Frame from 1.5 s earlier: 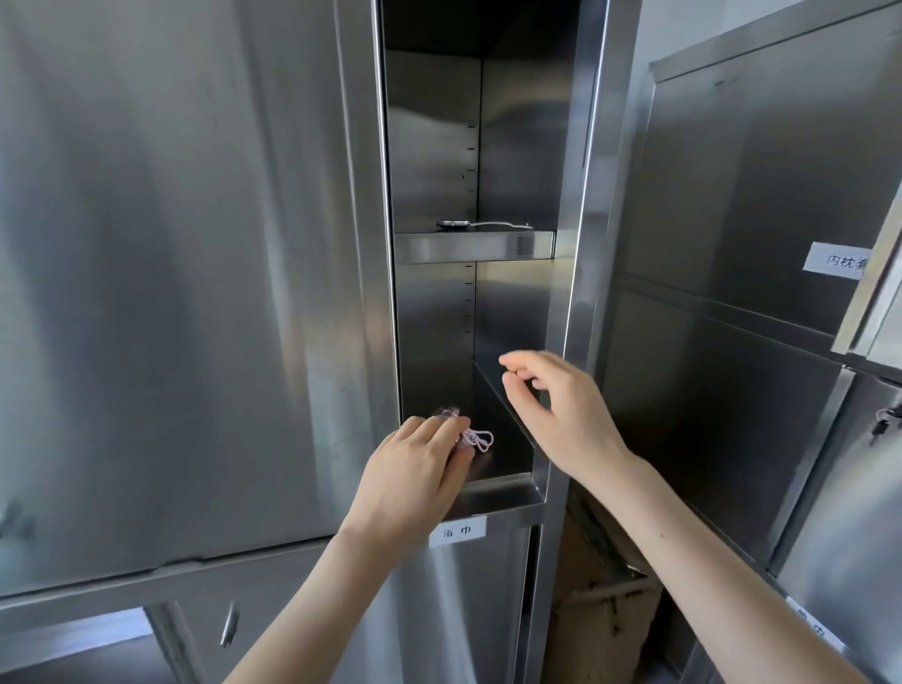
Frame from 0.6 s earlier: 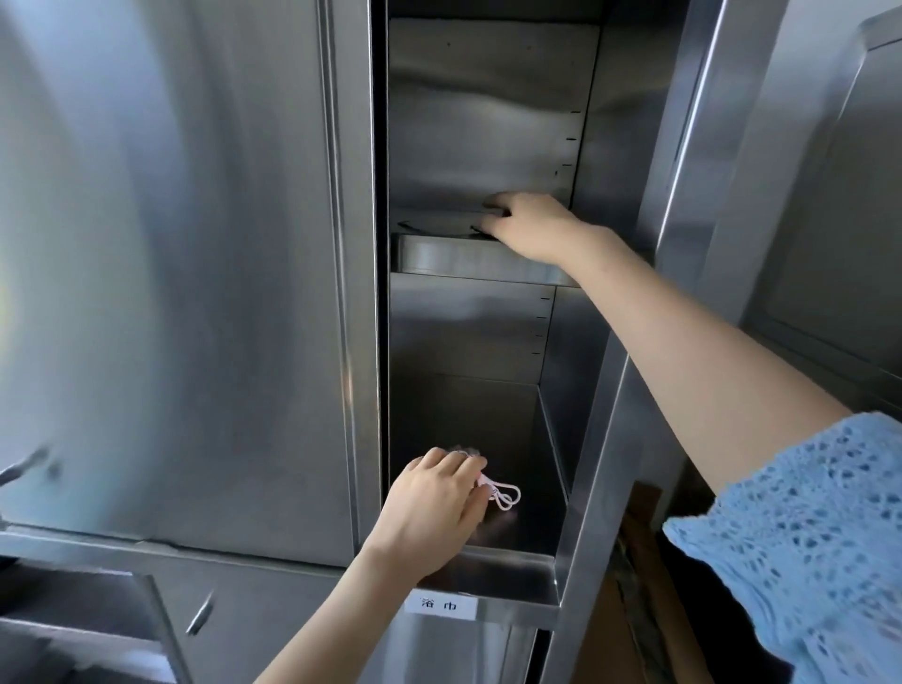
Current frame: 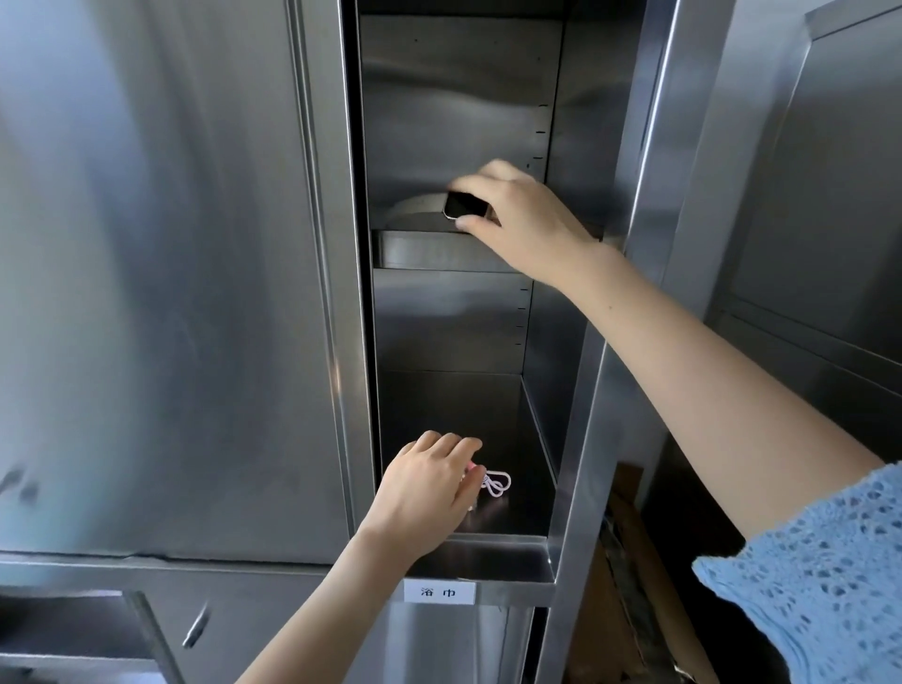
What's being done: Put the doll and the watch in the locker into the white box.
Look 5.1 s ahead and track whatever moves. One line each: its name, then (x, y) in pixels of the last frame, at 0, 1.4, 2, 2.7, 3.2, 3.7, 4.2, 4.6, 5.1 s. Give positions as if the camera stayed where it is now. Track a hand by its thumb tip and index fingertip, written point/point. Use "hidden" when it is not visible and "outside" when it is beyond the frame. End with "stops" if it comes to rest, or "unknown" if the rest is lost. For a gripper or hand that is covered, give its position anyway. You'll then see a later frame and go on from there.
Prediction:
smartwatch with pale strap: (467, 206) (511, 492) (508, 502) outside outside outside outside outside outside
pink plush doll keychain: (479, 479) (463, 471) (465, 490) outside outside outside outside outside outside
left hand: (479, 462)/(480, 441) (469, 478)/(457, 428) (460, 490)/(463, 455) outside/(407, 676) outside outside outside outside outside
right hand: (461, 219)/(453, 189) (507, 510)/(516, 483) (505, 519)/(516, 490) outside outside outside outside outside outside

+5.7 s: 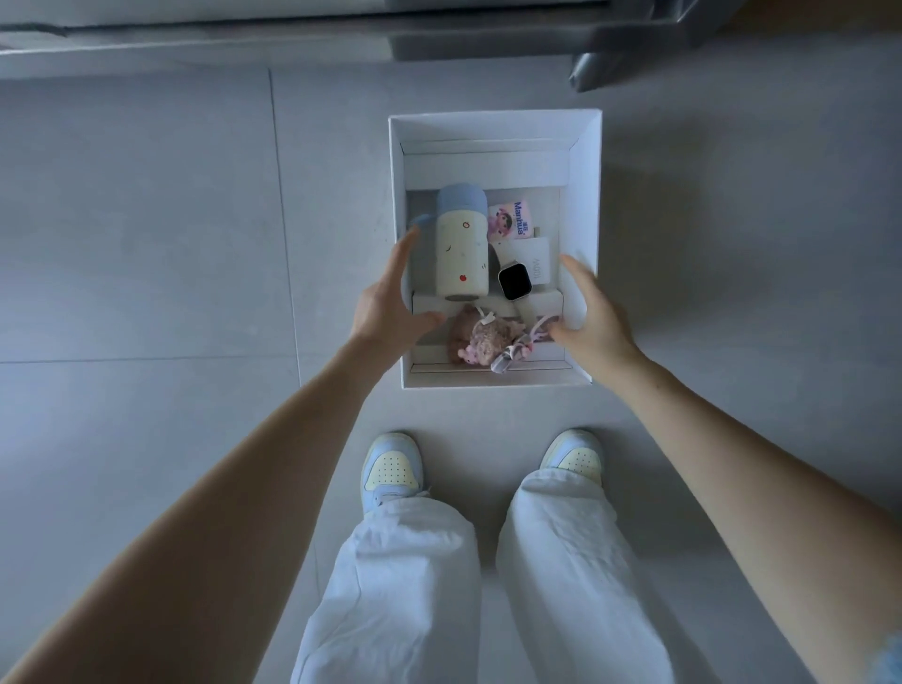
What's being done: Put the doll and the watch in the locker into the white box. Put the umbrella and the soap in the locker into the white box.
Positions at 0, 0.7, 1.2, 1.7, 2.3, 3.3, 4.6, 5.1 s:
smartwatch with pale strap: (514, 281) (591, 446) hidden hidden hidden hidden outside outside
pink plush doll keychain: (489, 338) (533, 577) hidden hidden hidden hidden outside outside
white cardboard box: (496, 250) (528, 419) hidden hidden hidden hidden outside outside
left hand: (439, 317)/(413, 231) (384, 601)/(336, 390) unknown
right hand: (564, 322)/(567, 258) (701, 537)/(731, 364) unknown

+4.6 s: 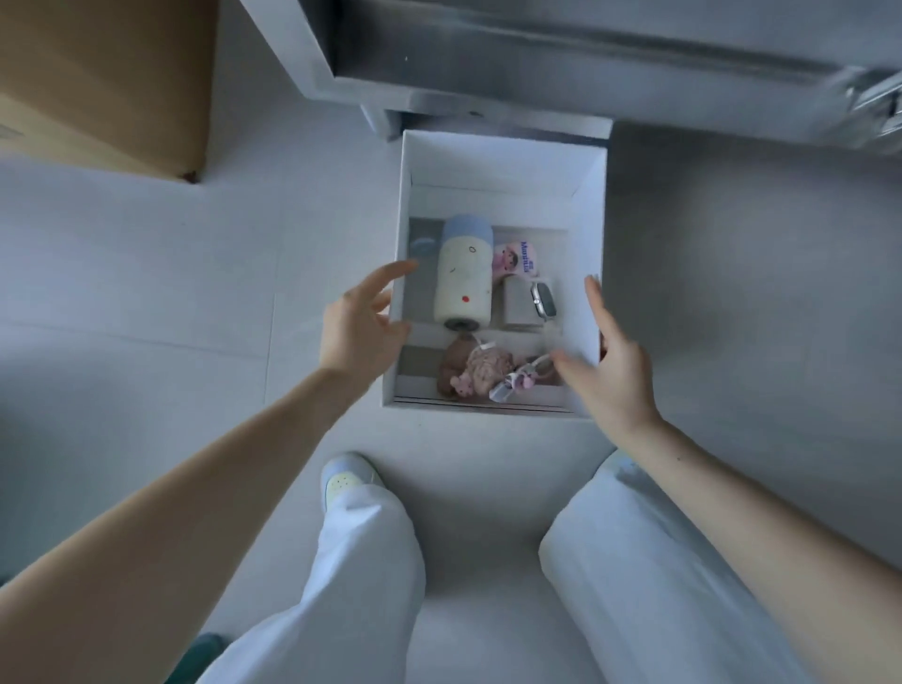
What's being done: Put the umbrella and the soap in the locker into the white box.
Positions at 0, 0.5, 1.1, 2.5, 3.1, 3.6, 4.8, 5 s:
white cardboard box: (498, 274) (497, 286) (508, 306) stops
right hand: (558, 353)/(592, 281) (565, 364)/(580, 304) unknown

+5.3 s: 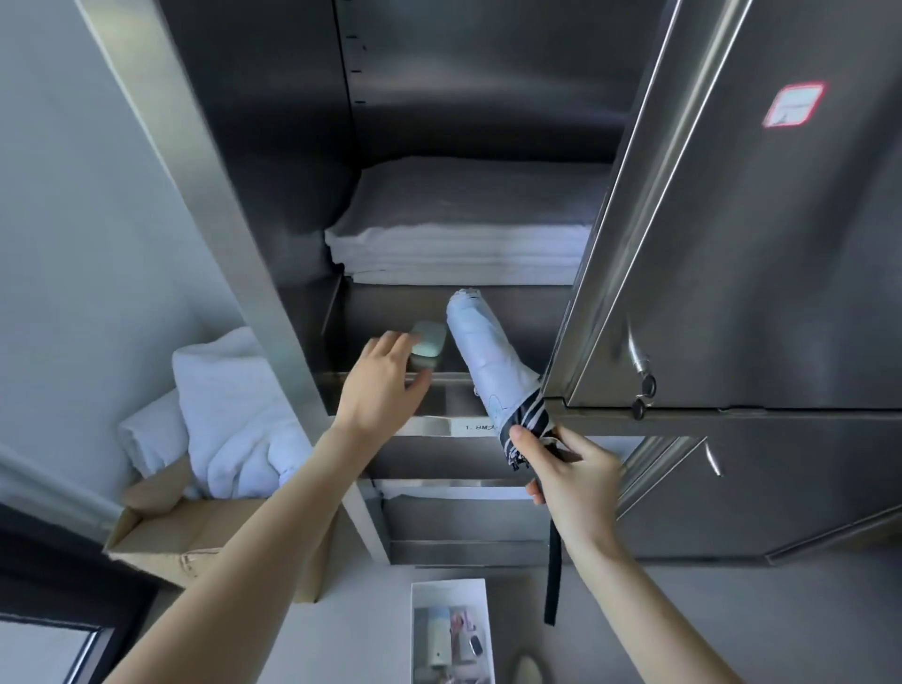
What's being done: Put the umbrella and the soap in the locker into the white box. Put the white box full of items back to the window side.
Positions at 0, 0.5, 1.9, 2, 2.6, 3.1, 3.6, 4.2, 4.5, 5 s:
white cardboard box: (452, 637) (452, 637) (452, 637) (452, 637) (452, 637) (452, 637) (452, 637) (447, 658) outside outside
folded light blue umbrella with striped trim: (500, 381) (505, 374) outside (471, 682) (463, 651) (457, 634) (459, 636) (465, 654) outside outside
mint green soap: (427, 338) (435, 340) (373, 677) (385, 682) (434, 662) (436, 645) (444, 641) (446, 651) (442, 678) outside
left hand: (424, 371)/(415, 339) (440, 359)/(430, 328) outside/(371, 663) outside/(384, 670) (438, 679)/(433, 657) (438, 664)/(434, 644) (427, 666)/(424, 639) outside/(419, 641) outside/(408, 675) outside
right hand: (518, 431)/(529, 457) (521, 425)/(528, 443) outside outside (468, 672)/outside (458, 659)/(463, 659) (485, 654)/(486, 631) (497, 672)/(480, 627) outside/(488, 656) outside/(475, 671)

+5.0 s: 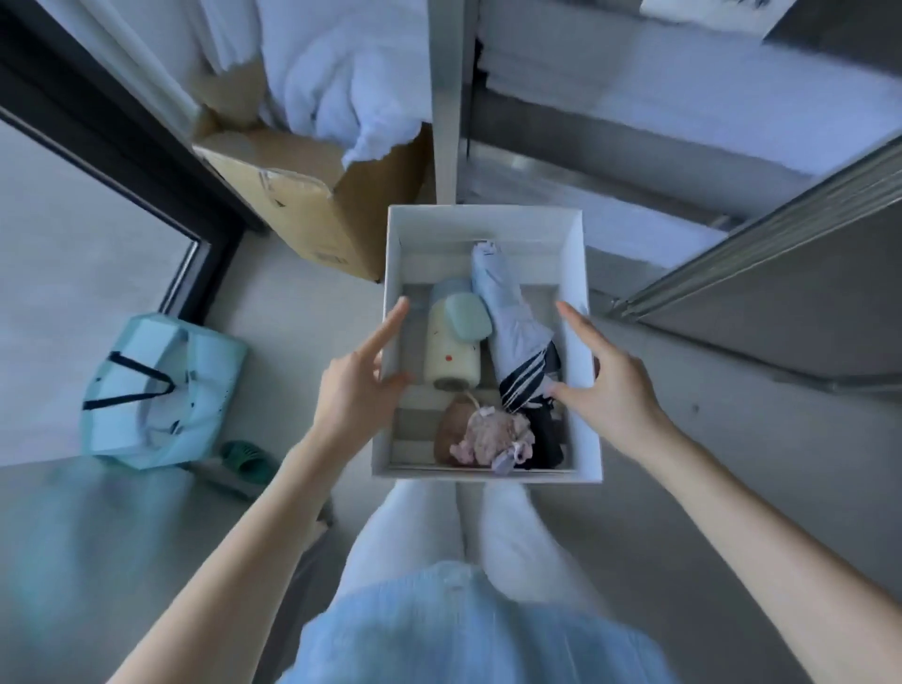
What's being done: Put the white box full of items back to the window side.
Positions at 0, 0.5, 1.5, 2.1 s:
pink plush doll keychain: (486, 434) (465, 451) (66, 223) (229, 295)
white cardboard box: (486, 344) (437, 311) outside (196, 278)
folded light blue umbrella with striped trim: (516, 341) (486, 289) outside (198, 264)
mint green soap: (468, 316) (389, 252) outside (173, 278)
left hand: (402, 376)/(402, 297) (283, 361)/(230, 242) outside (179, 320)/(144, 302)
right hand: (547, 391)/(562, 305) (545, 339)/(559, 176) (81, 147)/outside (232, 260)/(189, 226)

